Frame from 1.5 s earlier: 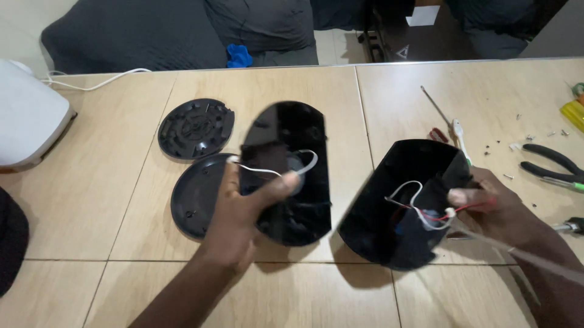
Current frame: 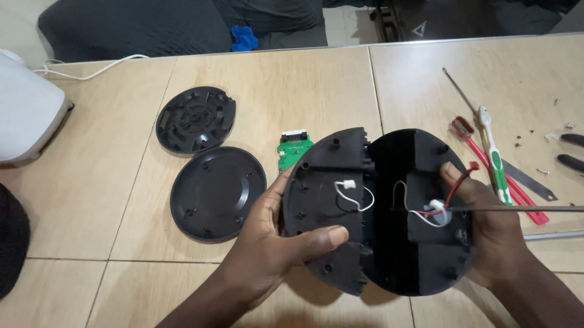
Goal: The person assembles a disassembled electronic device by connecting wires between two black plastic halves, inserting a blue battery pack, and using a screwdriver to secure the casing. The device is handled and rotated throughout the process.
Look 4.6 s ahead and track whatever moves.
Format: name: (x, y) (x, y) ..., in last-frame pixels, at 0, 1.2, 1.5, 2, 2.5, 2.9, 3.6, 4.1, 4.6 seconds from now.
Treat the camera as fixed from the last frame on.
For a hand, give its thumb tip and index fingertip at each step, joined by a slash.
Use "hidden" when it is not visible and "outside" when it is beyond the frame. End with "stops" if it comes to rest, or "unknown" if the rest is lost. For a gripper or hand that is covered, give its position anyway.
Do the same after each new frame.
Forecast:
black casing half with speaker grille: (327, 208) (326, 213) (323, 214) (330, 212) (333, 207) (337, 207) (341, 211) (340, 205) (351, 209)
black casing half with antenna: (423, 211) (418, 212) (417, 209) (427, 201) (415, 212) (415, 211) (417, 211) (415, 198) (424, 200)
left hand: (340, 233)/(333, 164) (336, 236)/(310, 154) (334, 238)/(315, 155) (326, 249)/(307, 155) (332, 236)/(306, 154) (338, 236)/(308, 157) (341, 244)/(313, 155) (337, 227)/(320, 156) (352, 237)/(335, 167)
right hand: (446, 169)/(416, 175) (439, 176)/(400, 168) (441, 174)/(403, 169) (451, 159)/(396, 168) (426, 184)/(390, 180) (425, 186)/(386, 181) (425, 185)/(387, 185) (422, 171)/(386, 168) (426, 168)/(394, 174)

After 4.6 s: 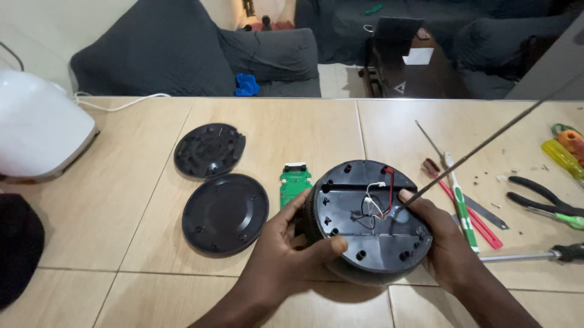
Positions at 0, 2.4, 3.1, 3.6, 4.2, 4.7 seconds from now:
black casing half with speaker grille: (342, 221) (350, 224) (352, 226) (351, 220) (354, 224) (355, 228)
black casing half with antenna: (401, 221) (406, 226) (410, 228) (413, 228) stops
left hand: (343, 239)/(329, 190) (363, 278)/(347, 231) (364, 279)/(347, 233) (363, 274)/(345, 230) (372, 287)/(356, 230) (367, 297)/(347, 233)
right hand: (402, 194)/(377, 200) (566, 115)/(525, 98) (482, 193)/(497, 156) (431, 215)/(459, 160) (391, 303)/(420, 175) (397, 304)/(422, 175)

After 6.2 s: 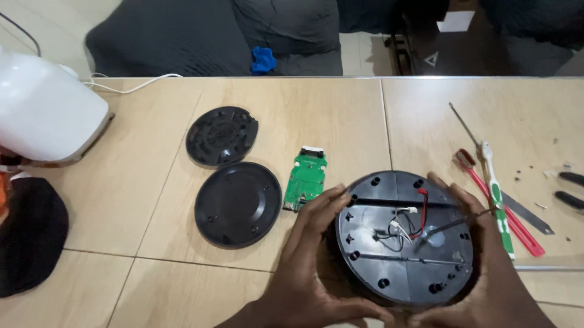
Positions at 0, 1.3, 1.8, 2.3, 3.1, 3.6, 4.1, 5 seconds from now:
black casing half with speaker grille: (370, 239) (385, 276) (387, 246) (400, 249) (415, 263) (405, 263) (411, 264) (396, 246)
black casing half with antenna: (438, 237) (406, 215) (385, 189) (391, 190) (402, 200) (397, 201) (403, 200) (393, 185)
left hand: (381, 321)/(345, 198) (337, 309)/(348, 180) (367, 299)/(328, 170) (366, 305)/(330, 177) (373, 315)/(333, 193) (385, 315)/(328, 194) (391, 308)/(333, 206) (369, 280)/(324, 196)
right hand: (412, 322)/(447, 184) (451, 295)/(440, 203) (417, 281)/(424, 193) (402, 284)/(426, 184) (448, 293)/(454, 188) (426, 297)/(446, 195) (433, 294)/(444, 190) (435, 285)/(440, 185)

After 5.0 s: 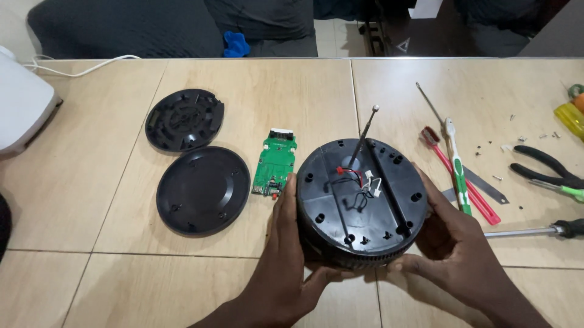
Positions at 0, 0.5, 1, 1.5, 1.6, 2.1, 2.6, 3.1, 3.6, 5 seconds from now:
black casing half with speaker grille: (363, 230) (361, 232) (363, 235) (362, 235) (364, 230) (354, 206) (308, 193) (304, 180) (326, 165) (333, 140)
black casing half with antenna: (359, 169) (359, 169) (358, 174) (360, 168) (364, 163) (374, 155) (388, 204) (374, 216) (368, 217) (339, 184)
left hand: (339, 265)/(291, 184) (355, 278)/(287, 179) (349, 276)/(286, 176) (347, 284)/(283, 169) (349, 275)/(285, 167) (278, 197)/(294, 157) (255, 185)/(288, 162) (287, 163)/(308, 170) (271, 160)/(317, 163) (351, 232)/(272, 129)
right hand: (399, 265)/(404, 167) (391, 270)/(407, 167) (375, 271)/(405, 171) (383, 284)/(412, 186) (380, 283)/(426, 181) (382, 263)/(441, 188) (400, 256)/(443, 210) (394, 263)/(436, 230) (415, 257)/(409, 239) (387, 206)/(388, 182)

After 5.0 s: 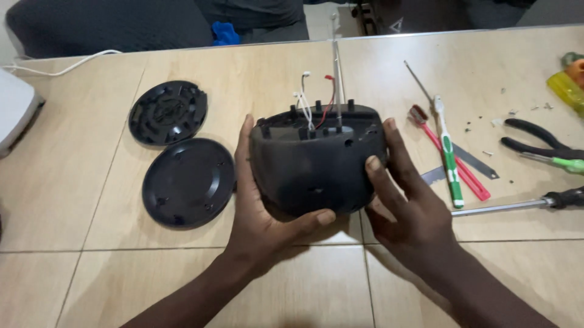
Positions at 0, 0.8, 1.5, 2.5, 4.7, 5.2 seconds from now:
black casing half with speaker grille: (310, 123) (299, 120) (299, 120) (273, 124) (316, 114) (312, 115)
black casing half with antenna: (319, 169) (315, 168) (316, 172) (287, 181) (327, 164) (323, 164)
long black-handled screwdriver: (534, 204) (534, 204) (543, 197) (576, 220) (563, 224) (563, 224)
left hand: (329, 216)/(247, 116) (327, 218)/(242, 127) (333, 220)/(244, 131) (237, 150)/(227, 165) (347, 213)/(261, 128) (345, 213)/(259, 128)
right hand: (372, 188)/(369, 164) (517, 150)/(512, 143) (575, 223)/(562, 189) outside unknown

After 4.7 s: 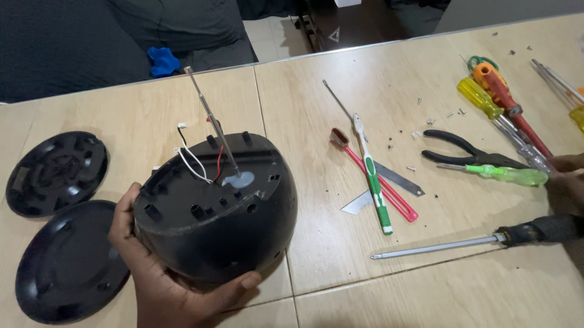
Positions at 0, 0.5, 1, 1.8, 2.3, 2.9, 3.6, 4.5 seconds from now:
black casing half with antenna: (224, 220) (218, 222) (219, 225) (215, 225) (216, 224) (212, 223) (213, 224) (217, 226)
clear-handled tester screwdriver: hidden (528, 166) (496, 193) (473, 190) (474, 192) (470, 203) (468, 203) hidden

